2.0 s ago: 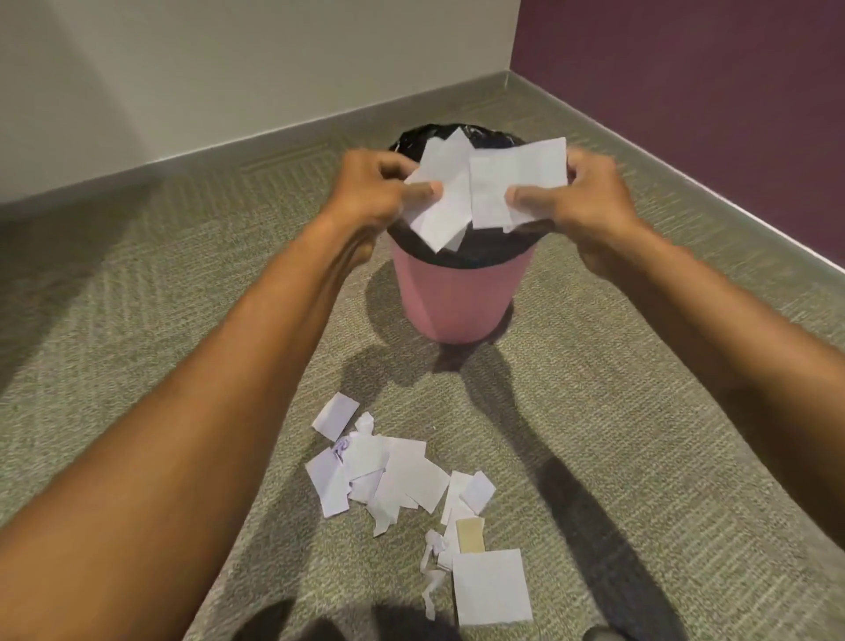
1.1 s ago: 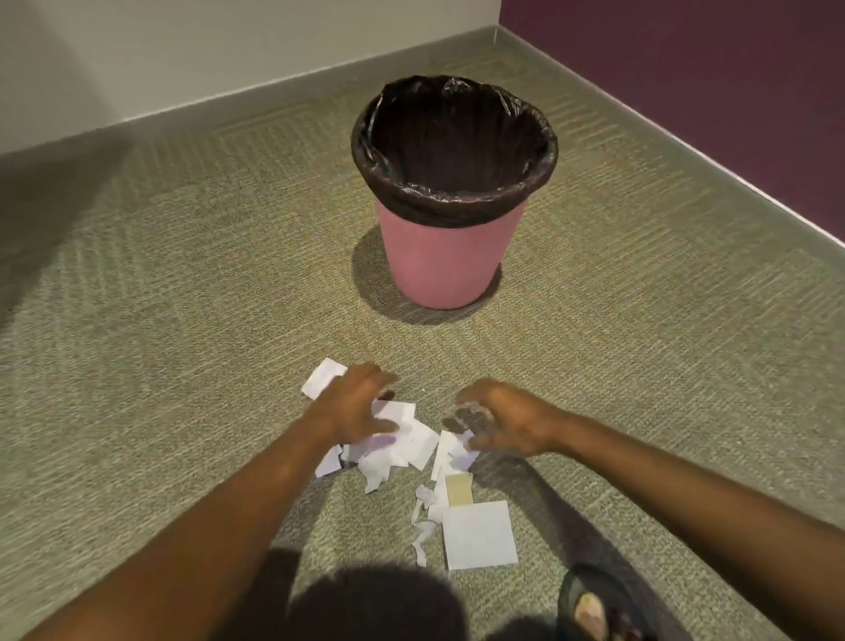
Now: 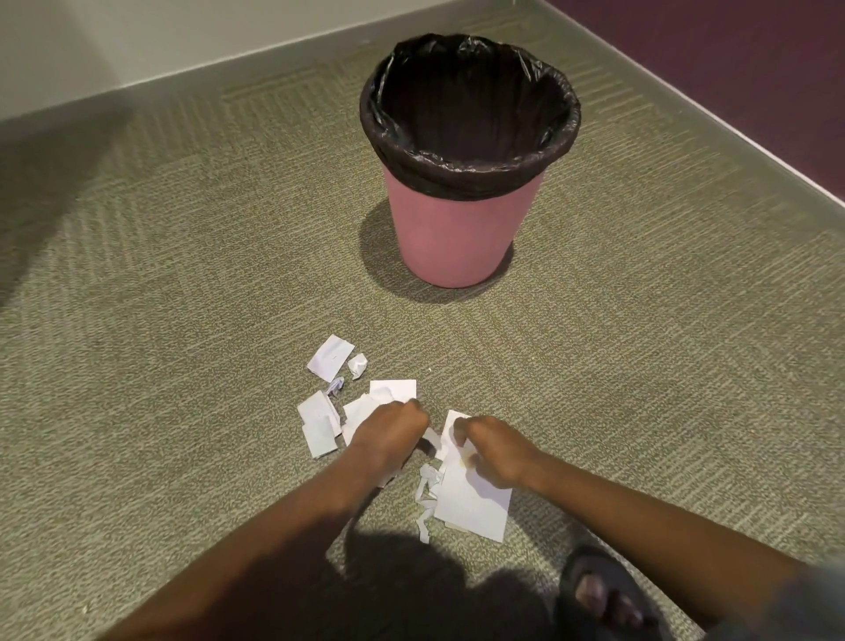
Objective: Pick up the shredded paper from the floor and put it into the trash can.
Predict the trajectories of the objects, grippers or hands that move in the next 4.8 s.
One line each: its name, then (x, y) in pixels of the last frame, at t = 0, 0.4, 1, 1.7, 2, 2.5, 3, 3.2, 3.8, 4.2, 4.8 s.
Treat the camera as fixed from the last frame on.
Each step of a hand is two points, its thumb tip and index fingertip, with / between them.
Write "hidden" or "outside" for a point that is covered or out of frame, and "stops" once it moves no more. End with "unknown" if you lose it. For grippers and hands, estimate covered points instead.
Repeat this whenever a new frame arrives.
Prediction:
bunch of white paper scraps: (380, 411) (405, 400) (412, 225) (437, 45) (468, 81) hidden hidden hidden hidden hidden hidden
bunch of white and tan paper pieces: (471, 486) (466, 439) (483, 284) (515, 98) (553, 111) hidden hidden hidden hidden hidden hidden
pair of small white paper slips: hidden hidden hidden (389, 394) (389, 394) (389, 394) (391, 393) (398, 392) (392, 390) (382, 379) (379, 373)
pair of white paper rectangles: hidden (460, 462) (460, 462) (460, 462) (460, 462) (460, 462) (452, 463) (454, 468) (448, 480) stops
left hand: (406, 433)/(409, 425) (404, 377)/(413, 387) (396, 226)/(409, 207) (430, 61)/(406, 46) (457, 118)/(444, 88) (354, 230)/(361, 220) (394, 440)/(407, 371) (395, 428)/(404, 378) (402, 436)/(399, 392) (387, 418)/(407, 377) (380, 394)/(394, 372)
right hand: (476, 450)/(462, 441) (483, 408)/(479, 393) (510, 269)/(516, 247) (542, 111)/(545, 99) (531, 99)/(535, 103) (477, 270)/(474, 274) (461, 484)/(435, 415) (464, 478)/(441, 426) (462, 465)/(438, 445) stops

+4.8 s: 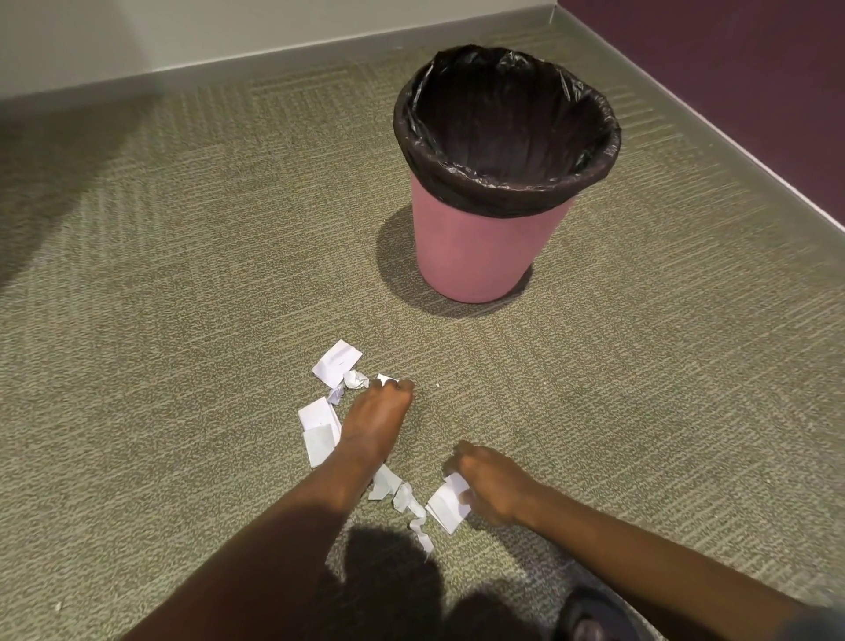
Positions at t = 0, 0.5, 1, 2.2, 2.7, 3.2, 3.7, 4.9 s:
pair of small white paper slips: (387, 386) (413, 244) (494, 116) hidden hidden hidden hidden hidden
pair of white paper rectangles: (450, 502) (484, 295) (536, 137) hidden hidden hidden hidden hidden
white paper slip with crumpled bits: (339, 369) (339, 369) (339, 369) (351, 364) (358, 370) (400, 246) (494, 110) hidden
twisted white paper strip: (405, 501) (405, 501) (405, 501) (384, 486) (418, 497) (446, 289) (537, 105) hidden
left hand: (385, 407)/(401, 385) (407, 261)/(407, 230) (490, 77)/(457, 62) (357, 395)/(357, 361) (356, 385)/(352, 376) (417, 241)/(407, 232) (506, 90)/(489, 75) (344, 440)/(315, 412)
right hand: (461, 488)/(443, 460) (487, 302)/(483, 291) (552, 98)/(560, 111) (418, 505)/(372, 477) (409, 482)/(400, 480) (454, 254)/(448, 243) (545, 70)/(548, 61) (372, 433)/(359, 412)

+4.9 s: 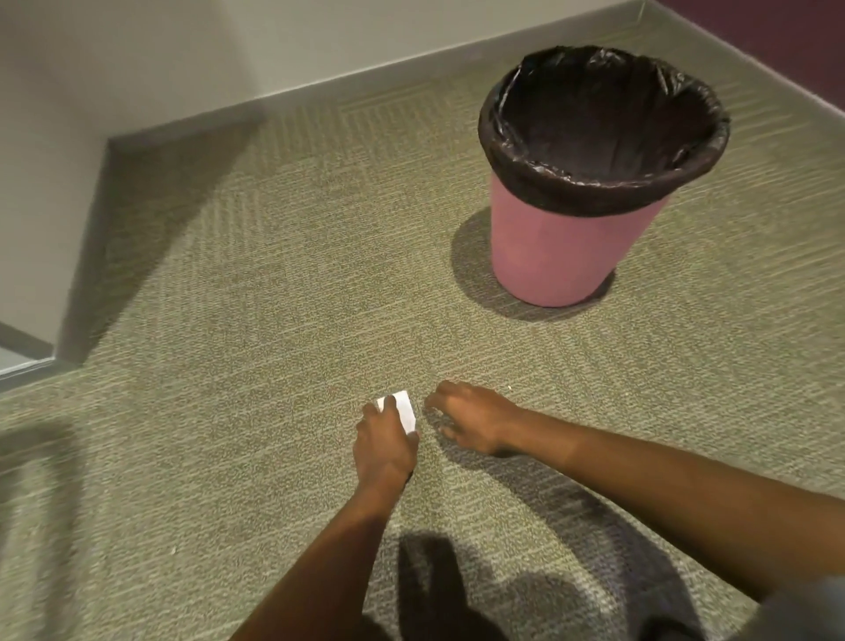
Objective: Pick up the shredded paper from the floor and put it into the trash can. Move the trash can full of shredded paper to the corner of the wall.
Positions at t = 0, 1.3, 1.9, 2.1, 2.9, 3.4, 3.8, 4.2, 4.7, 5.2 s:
pink trash can with black liner: (589, 180) (589, 180) (589, 180) (590, 173) (592, 174) (656, 34) outside hidden hidden hidden
small white paper piece: (399, 411) (663, 45) hidden hidden hidden hidden hidden hidden hidden hidden
left hand: (416, 433)/(390, 403) (640, 89)/(586, 94) (477, 113)/(481, 135) (478, 106)/(474, 131) (486, 119)/(488, 117) (483, 26)/(485, 18) outside unknown
right hand: (444, 428)/(432, 406) (664, 113)/(667, 77) (710, 113)/(710, 114) (730, 107)/(727, 121) (714, 132)/(715, 145) outside/(833, 33) unknown

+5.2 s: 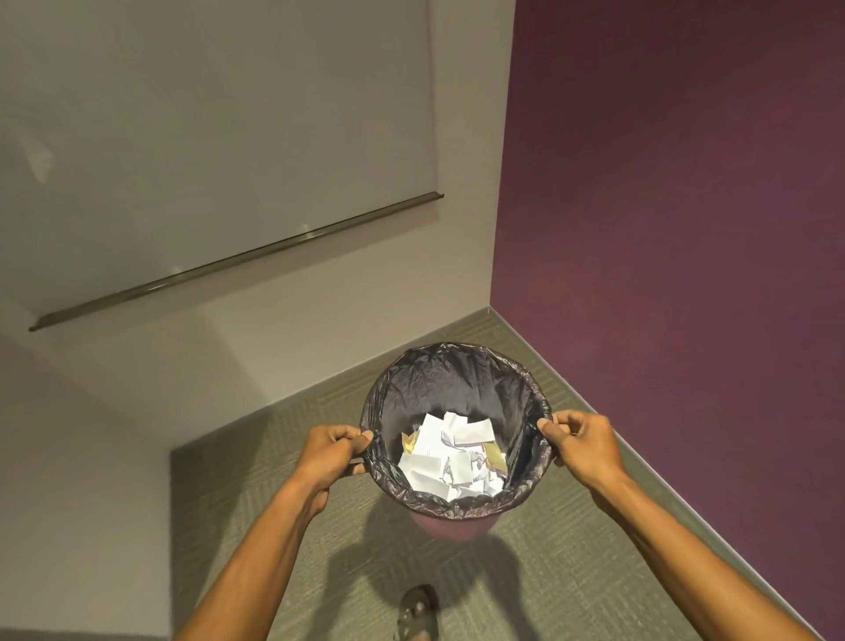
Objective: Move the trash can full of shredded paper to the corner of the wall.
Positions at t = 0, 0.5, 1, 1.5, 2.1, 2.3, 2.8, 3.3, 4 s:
pink trash can with black liner: (456, 439) (437, 361) (446, 313) (474, 264) (486, 255) (485, 260) (480, 289) (483, 325) (480, 340)
left hand: (366, 437)/(374, 444) (364, 358)/(367, 362) (385, 305)/(387, 309) (425, 254)/(427, 258) (445, 243)/(445, 246) (444, 249)/(444, 251) (442, 280)/(442, 283) (448, 321)/(449, 322) (449, 338)/(450, 339)
right hand: (541, 423)/(546, 440) (512, 357)/(513, 371) (513, 309)/(514, 315) (529, 263)/(529, 266) (531, 259)/(534, 259) (527, 263)/(529, 262) (520, 291)/(521, 290) (517, 326)/(519, 331) (510, 344)/(514, 347)

